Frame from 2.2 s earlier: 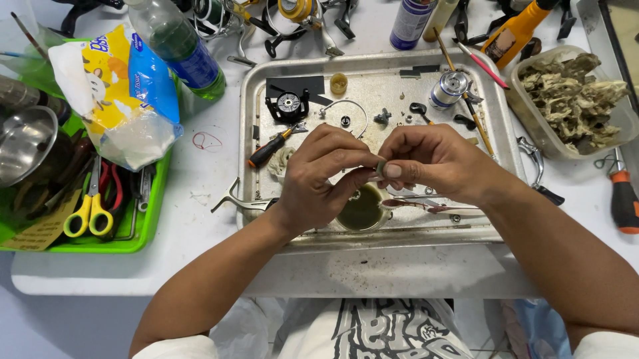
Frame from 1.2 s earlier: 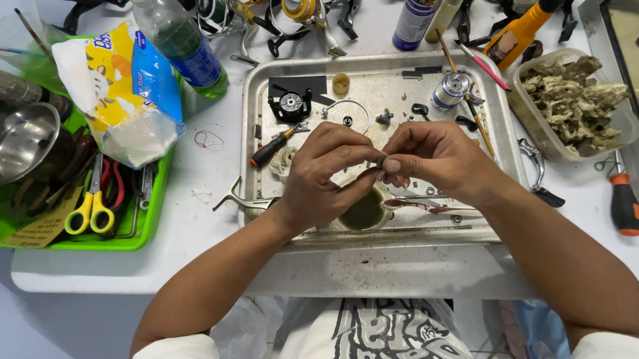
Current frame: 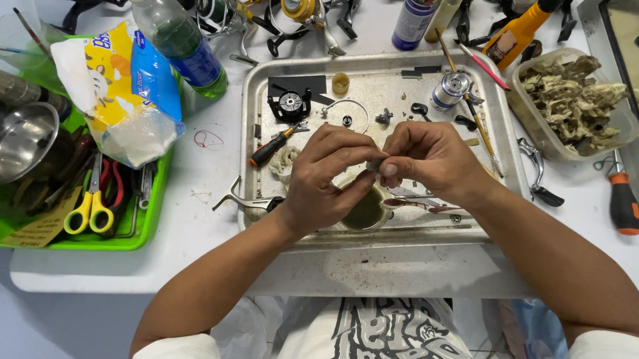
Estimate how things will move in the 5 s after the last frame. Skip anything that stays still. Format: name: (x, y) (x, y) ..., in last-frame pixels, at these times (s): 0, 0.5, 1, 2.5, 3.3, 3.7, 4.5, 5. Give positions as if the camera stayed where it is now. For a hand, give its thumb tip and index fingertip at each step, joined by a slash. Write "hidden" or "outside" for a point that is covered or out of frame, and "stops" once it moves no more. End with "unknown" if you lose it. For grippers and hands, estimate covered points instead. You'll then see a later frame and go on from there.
small metal roller: hidden (379, 161) (379, 162) (378, 161) (378, 161) (374, 157) (367, 150) (373, 164)
small piece of sandpaper: (375, 166) (380, 160) (383, 160) (382, 160) (380, 160) (374, 163) (392, 152) (376, 163)
left hand: (380, 166)/(383, 156) (379, 163)/(380, 150) (382, 165)/(381, 152) (377, 165)/(378, 149) (378, 167)/(378, 151) (378, 165)/(379, 151) (369, 156)/(370, 139) (377, 166)/(378, 151)
right hand: (382, 170)/(386, 165) (382, 163)/(384, 163) (385, 162)/(384, 166) (384, 161)/(384, 169) (380, 160)/(381, 166) (379, 163)/(382, 167) (404, 147)/(397, 141) (378, 162)/(375, 159)

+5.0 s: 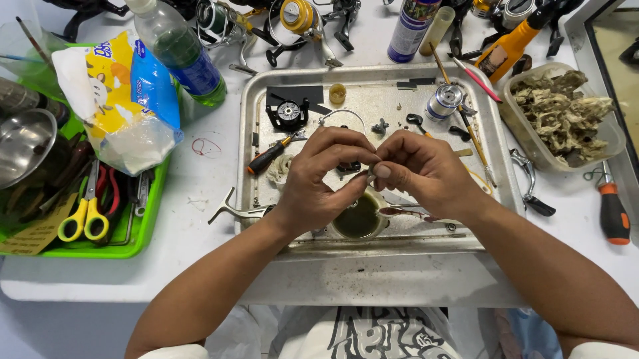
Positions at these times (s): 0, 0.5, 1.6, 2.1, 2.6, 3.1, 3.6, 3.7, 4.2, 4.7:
left hand: (374, 173)/(376, 158) (371, 176)/(376, 166) (375, 182)/(376, 170) (373, 181)/(376, 170) (373, 182)/(373, 168) (370, 176)/(370, 158) (376, 182)/(377, 166) (382, 186)/(382, 171) (378, 178)/(377, 170) (383, 181)/(380, 168)
right hand: (375, 169)/(373, 166) (371, 176)/(371, 175) (377, 177)/(376, 182) (377, 179)/(380, 181) (382, 171)/(380, 178) (386, 170)/(387, 163) (378, 177)/(373, 181) (374, 181)/(376, 185) (379, 173)/(376, 178) (373, 180)/(376, 179)

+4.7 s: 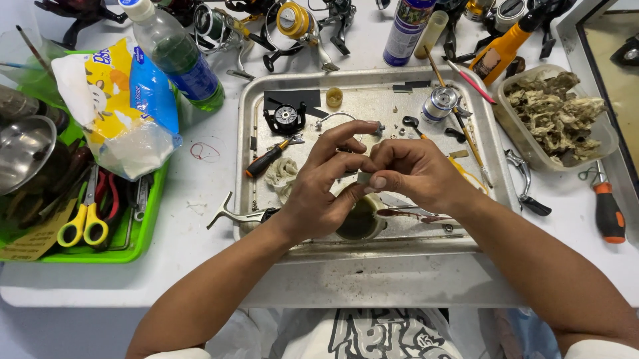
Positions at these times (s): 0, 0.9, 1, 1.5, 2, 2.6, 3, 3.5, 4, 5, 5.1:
small piece of sandpaper: (364, 178) (367, 176) (374, 174) (368, 175) (377, 174) (376, 167) (375, 171) (376, 175) (375, 172) hidden hidden
left hand: (379, 180)/(376, 167) (379, 180)/(375, 168) (375, 179)/(373, 169) (378, 180)/(374, 168) (368, 176)/(368, 166) (368, 174)/(369, 160) (373, 180)/(373, 168) (373, 180)/(374, 168) (366, 174)/(370, 162) (372, 183)/(379, 175) (373, 185)/(379, 178)
right hand: (370, 180)/(373, 179) (373, 178)/(376, 178) (376, 172)/(376, 179) (374, 175)/(374, 177) (376, 174)/(372, 179) (379, 173)/(377, 175) (374, 176)/(373, 184) (378, 178)/(376, 188) (376, 169)/(366, 174) (380, 182)/(380, 189) (378, 184)/(380, 190)

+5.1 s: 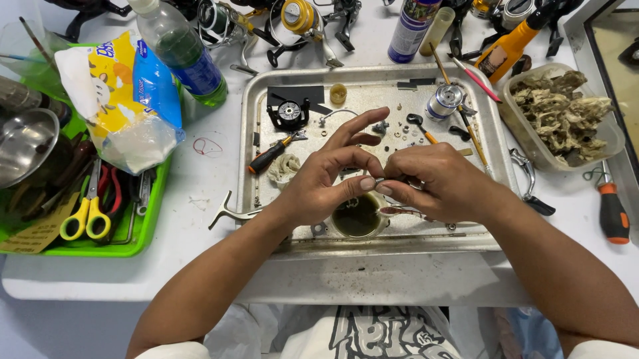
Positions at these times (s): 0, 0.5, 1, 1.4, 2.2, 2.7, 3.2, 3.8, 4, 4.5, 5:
small metal roller: (378, 181) (381, 186) (380, 187) (382, 188) (383, 196) (383, 195) hidden hidden hidden (382, 188) (376, 178)
left hand: (377, 183)/(384, 175) (380, 186)/(388, 181) (378, 189)/(384, 182) (380, 191)/(386, 185) (383, 197)/(388, 189) (382, 195)/(388, 189) (384, 192)/(391, 186) (383, 190)/(389, 184) (382, 188)/(389, 183) (381, 188)/(389, 180) (371, 174)/(382, 169)
right hand: (382, 182)/(384, 187) (383, 186)/(384, 192) (383, 186)/(387, 194) (386, 190)/(389, 199) (388, 196)/(390, 205) (386, 197)/(385, 203) (387, 193)/(385, 204) (386, 191)/(383, 203) (388, 189)/(383, 202) (386, 188)/(385, 203) (399, 166)/(395, 186)

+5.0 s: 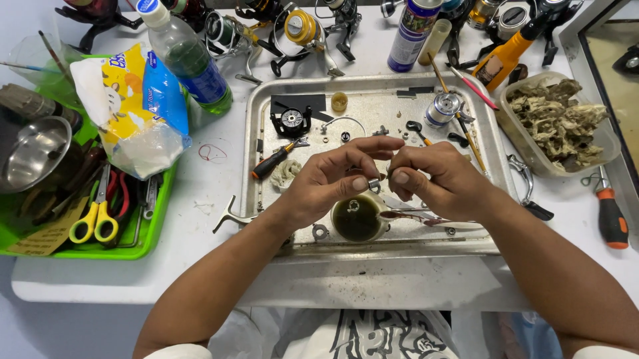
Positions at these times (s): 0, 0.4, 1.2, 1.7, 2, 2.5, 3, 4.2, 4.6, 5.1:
small metal roller: (373, 183) (378, 180) (380, 190) (381, 201) hidden hidden hidden (380, 201) stops
small piece of sandpaper: (389, 176) (382, 181) (384, 192) hidden hidden hidden hidden hidden hidden hidden
left hand: (368, 179)/(379, 175) (372, 183)/(379, 169) (377, 197)/(381, 182) (379, 203)/(386, 192) (380, 208)/(385, 198) (379, 207)/(384, 197) (378, 208)/(385, 197) (378, 206)/(385, 196) stops
right hand: (396, 171)/(393, 191) (385, 177)/(376, 190) (388, 188)/(372, 192) (384, 203)/(382, 207) (385, 203)/(386, 204) (384, 205)/(383, 204) (383, 208)/(382, 205) (383, 202)/(380, 202) (382, 201)/(376, 204) (382, 201)/(378, 207)

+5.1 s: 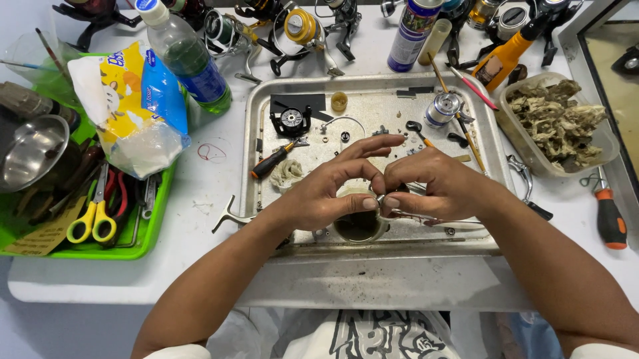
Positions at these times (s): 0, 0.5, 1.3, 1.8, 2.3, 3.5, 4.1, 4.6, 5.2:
small metal roller: (380, 199) (381, 201) (381, 206) (381, 204) (382, 206) (366, 176) (373, 187) stops
left hand: (379, 203)/(384, 194) (379, 204)/(385, 194) (382, 207)/(386, 199) (381, 206)/(385, 198) (382, 211)/(386, 201) (360, 179)/(370, 172) (379, 188)/(381, 176) (374, 189)/(378, 182) (375, 188)/(378, 185)
right hand: (382, 201)/(378, 207) (382, 204)/(377, 208) (382, 207)/(381, 216) (383, 205)/(383, 211) (380, 211)/(386, 216) (391, 170)/(381, 191) (380, 188)/(380, 207) stops

